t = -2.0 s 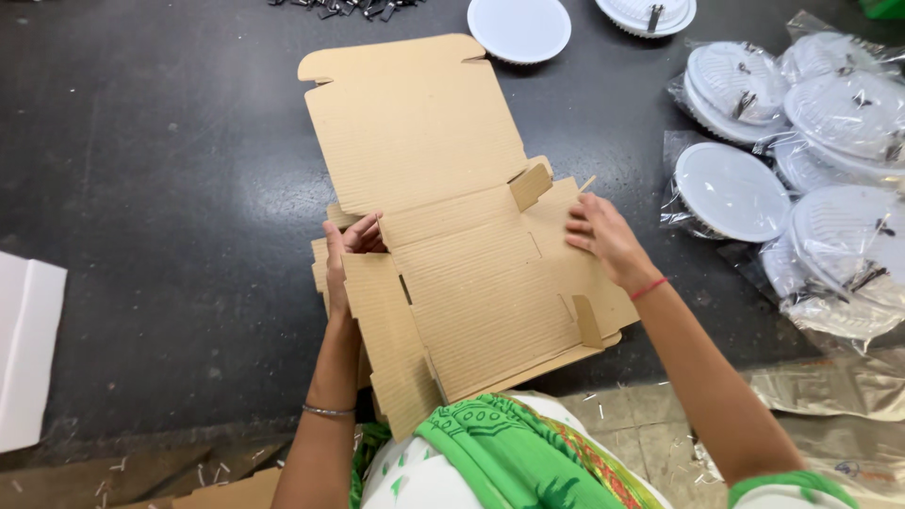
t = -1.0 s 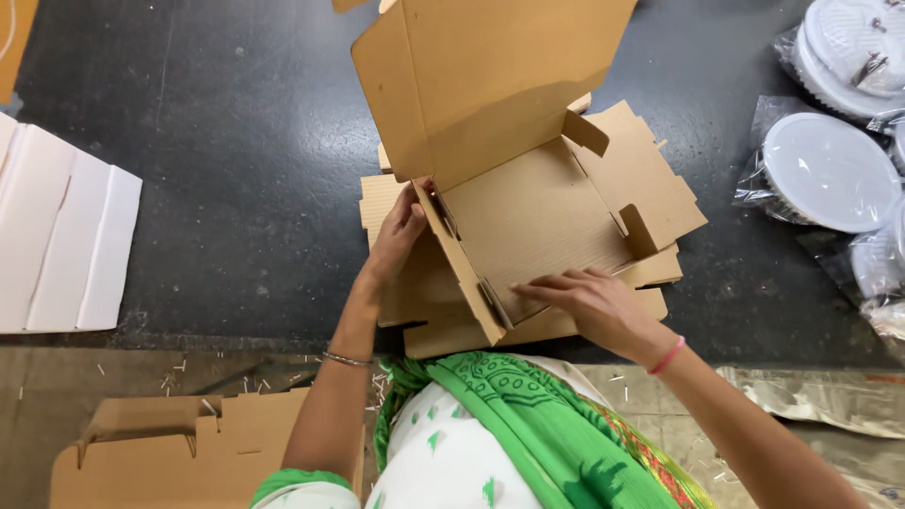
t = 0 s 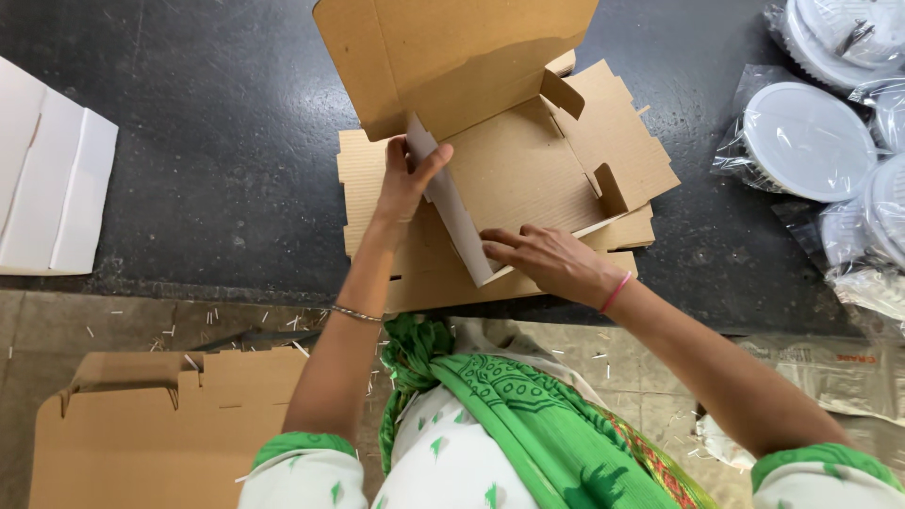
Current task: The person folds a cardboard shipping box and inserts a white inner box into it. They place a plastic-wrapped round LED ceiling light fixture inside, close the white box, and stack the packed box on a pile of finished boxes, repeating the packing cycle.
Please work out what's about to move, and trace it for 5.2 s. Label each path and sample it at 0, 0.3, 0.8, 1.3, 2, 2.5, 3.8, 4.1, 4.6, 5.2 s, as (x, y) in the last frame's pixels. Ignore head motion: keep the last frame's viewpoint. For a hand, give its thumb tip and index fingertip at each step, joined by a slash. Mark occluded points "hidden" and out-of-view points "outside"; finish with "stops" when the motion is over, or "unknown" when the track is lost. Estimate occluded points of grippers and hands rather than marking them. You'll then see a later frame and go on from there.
folding cardboard box, white outside: (512, 170) (512, 170) (510, 170) (517, 170) (513, 167) (522, 154) (492, 137) (485, 138) (458, 164) (473, 149)
left hand: (445, 150)/(423, 139) (439, 155)/(420, 138) (457, 153)/(419, 135) (441, 144)/(397, 115) (438, 137)/(396, 119) (454, 176)/(419, 157) (468, 195)/(463, 158) (562, 224)/(555, 215) (440, 267)/(457, 252) (456, 247)/(463, 235)
right hand: (525, 262)/(487, 246) (524, 262)/(478, 240) (512, 265)/(497, 240) (513, 280)/(519, 234) (478, 125)/(454, 142) (506, 247)/(502, 204) (641, 210)/(614, 181) (649, 205)/(621, 169) (575, 244)/(541, 222) (573, 226)/(553, 220)

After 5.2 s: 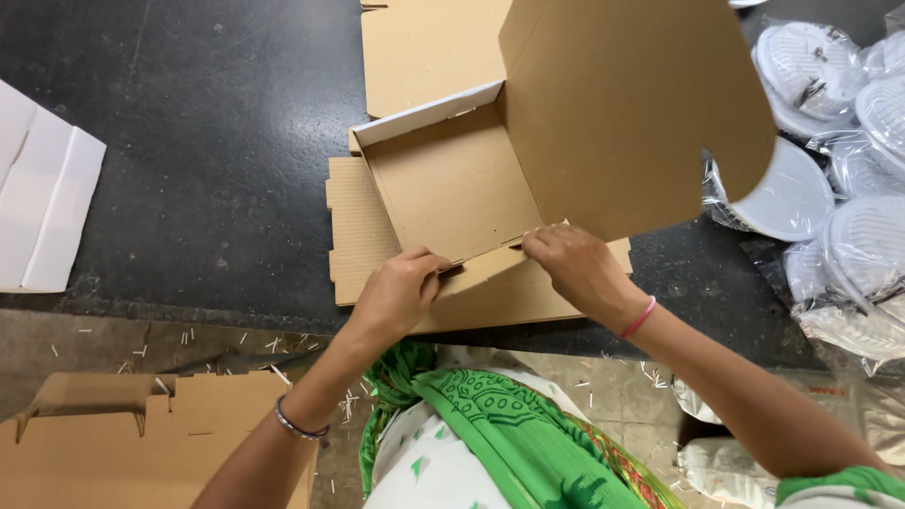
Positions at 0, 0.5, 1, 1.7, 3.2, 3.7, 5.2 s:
folding cardboard box, white outside: (460, 181) (453, 178) (451, 170) (462, 185) (420, 178) (475, 165) (479, 201)
plastic-wrapped round LED light: (781, 191) (781, 191) (781, 191) (781, 191) (537, 184) (490, 196) hidden
left hand: (440, 275)/(448, 263) (455, 268)/(452, 261) (456, 237)/(455, 214) (489, 259)/(469, 252) (356, 208)/(337, 176) (407, 181)/(378, 144) (416, 284)/(416, 221)
right hand: (554, 258)/(535, 251) (540, 230)/(514, 224) (515, 220)/(493, 193) (495, 255)/(507, 230) (608, 149)/(593, 149) (559, 139)/(558, 132) (556, 286)/(552, 227)

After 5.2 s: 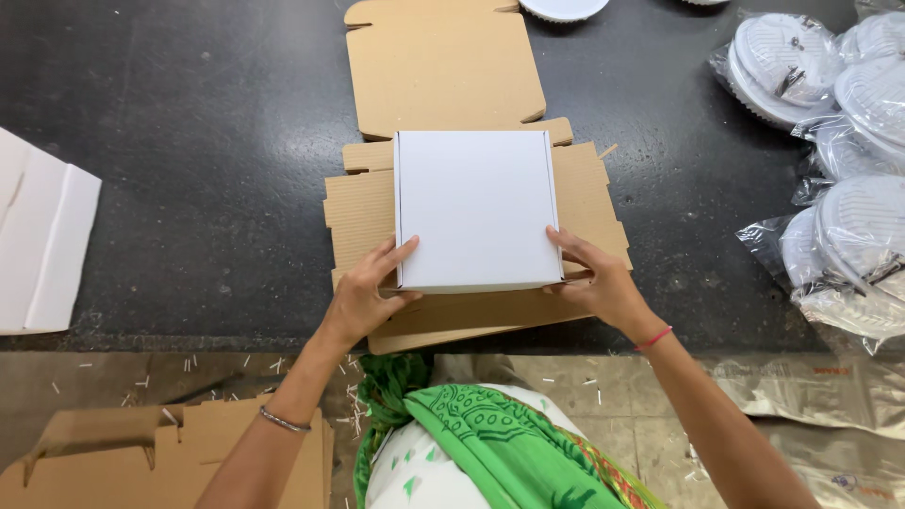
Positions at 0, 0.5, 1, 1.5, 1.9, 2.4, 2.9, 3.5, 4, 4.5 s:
folding cardboard box, white outside: (475, 209) (483, 93) (485, 80) (485, 79) (487, 75) (485, 90) (486, 93) (485, 200) (424, 241) outside
left hand: (418, 295)/(414, 234) (407, 30)/outside outside outside outside (391, 79)/(390, 33) (372, 88)/(394, 25) (402, 392)/(423, 370) (278, 250)/(289, 253) (49, 316)/outside
right hand: (557, 287)/(549, 229) (593, 33)/(614, 5) (626, 1)/(621, 7) (619, 11)/outside (617, 11)/outside (593, 72)/(596, 46) (599, 61)/(596, 37) (569, 193)/(540, 195) (504, 232)/(481, 228) outside

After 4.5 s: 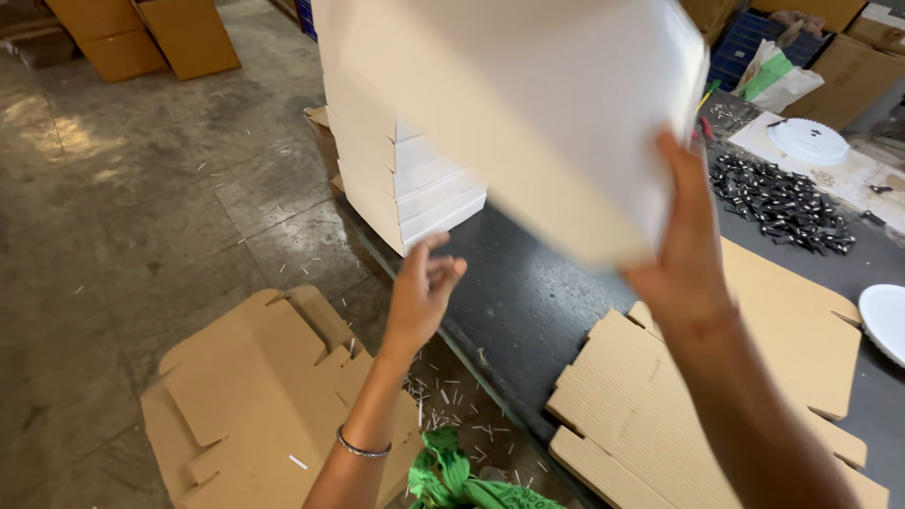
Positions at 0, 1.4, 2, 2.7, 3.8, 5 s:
folding cardboard box, white outside: (530, 106) (483, 258) (477, 253) stops
folding cardboard box, white outside: (679, 410) (679, 410) (679, 410) (711, 446) (723, 449) (687, 426)
left hand: (462, 260)/(443, 234) (509, 322)/(514, 267) (519, 325)/(513, 296) (549, 360)/(545, 353) (650, 481)/(645, 424) (683, 377)/(682, 345)
right hand: (650, 176)/(638, 138) (553, 380)/(540, 379) (487, 463)/(480, 441) outside outside/(757, 503) (725, 414)/(766, 412)

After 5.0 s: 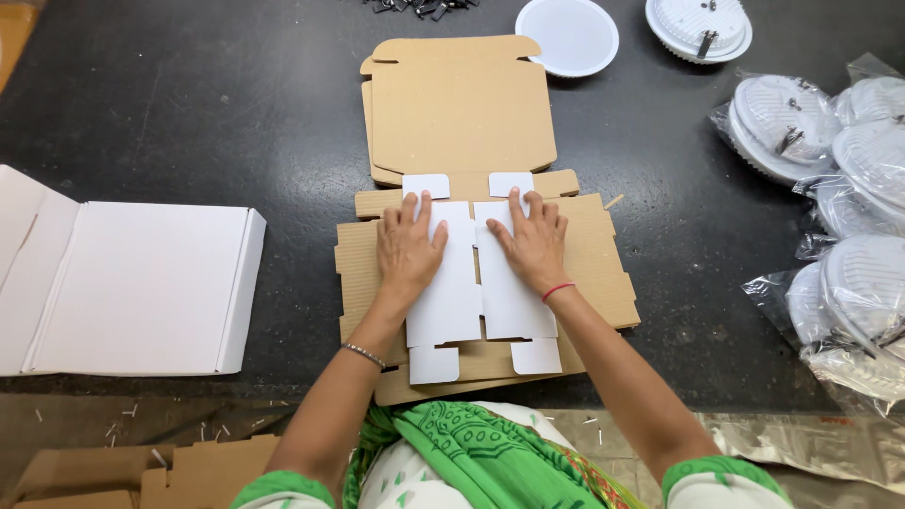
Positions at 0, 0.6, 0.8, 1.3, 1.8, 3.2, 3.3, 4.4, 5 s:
folding cardboard box, white outside: (477, 254) (476, 269) (475, 264) (475, 265) (480, 267) (497, 294) (490, 293) (503, 259) (504, 258)
left hand: (444, 223)/(425, 193) (384, 157)/(405, 181) (320, 237)/(342, 229) (468, 418)/(448, 379) (443, 353)/(429, 326) (363, 225)/(411, 228) (362, 231)/(411, 241) (435, 244)/(409, 223) (442, 235)/(403, 219)
right hand: (493, 221)/(517, 192) (562, 153)/(537, 195) (621, 207)/(578, 221) (513, 422)/(520, 384) (509, 407)/(500, 371) (601, 191)/(568, 191) (594, 194)/(586, 186) (522, 352)/(476, 339) (518, 367)/(519, 334)

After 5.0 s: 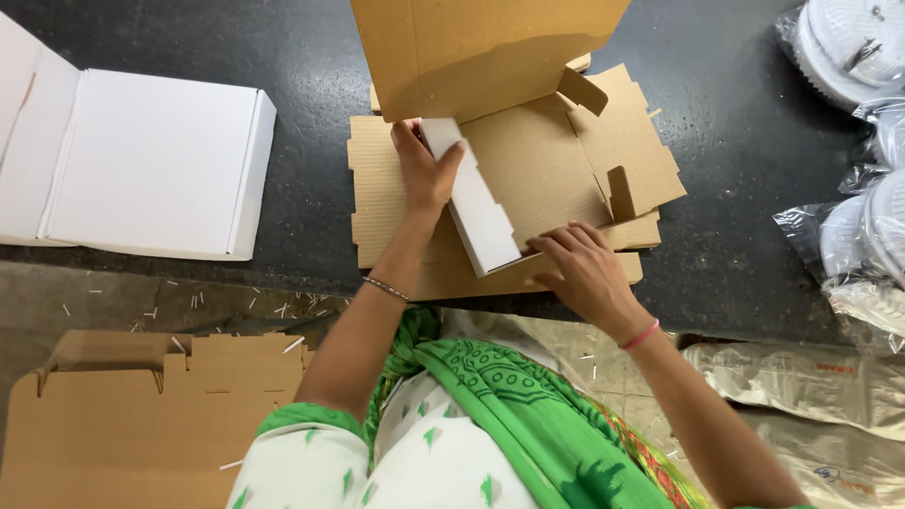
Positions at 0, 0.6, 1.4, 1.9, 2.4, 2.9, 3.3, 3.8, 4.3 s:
folding cardboard box, white outside: (526, 167) (568, 147) (564, 151) (517, 148) (497, 147) (513, 135) (509, 134) (510, 131) (509, 124)
left hand: (462, 136)/(422, 116) (497, 223)/(474, 223) (528, 223)/(520, 214) (552, 235)/(535, 196) (494, 228)/(490, 221) (509, 241)/(479, 212) (490, 231)/(484, 207) (486, 234)/(483, 216) (489, 199)/(485, 176)
right hand: (531, 275)/(534, 242) (590, 241)/(574, 218) (554, 235)/(573, 229) (669, 220)/(641, 190) (607, 222)/(591, 206) (597, 231)/(576, 190) (596, 233)/(563, 196) (613, 225)/(569, 188) (592, 180)/(561, 171)

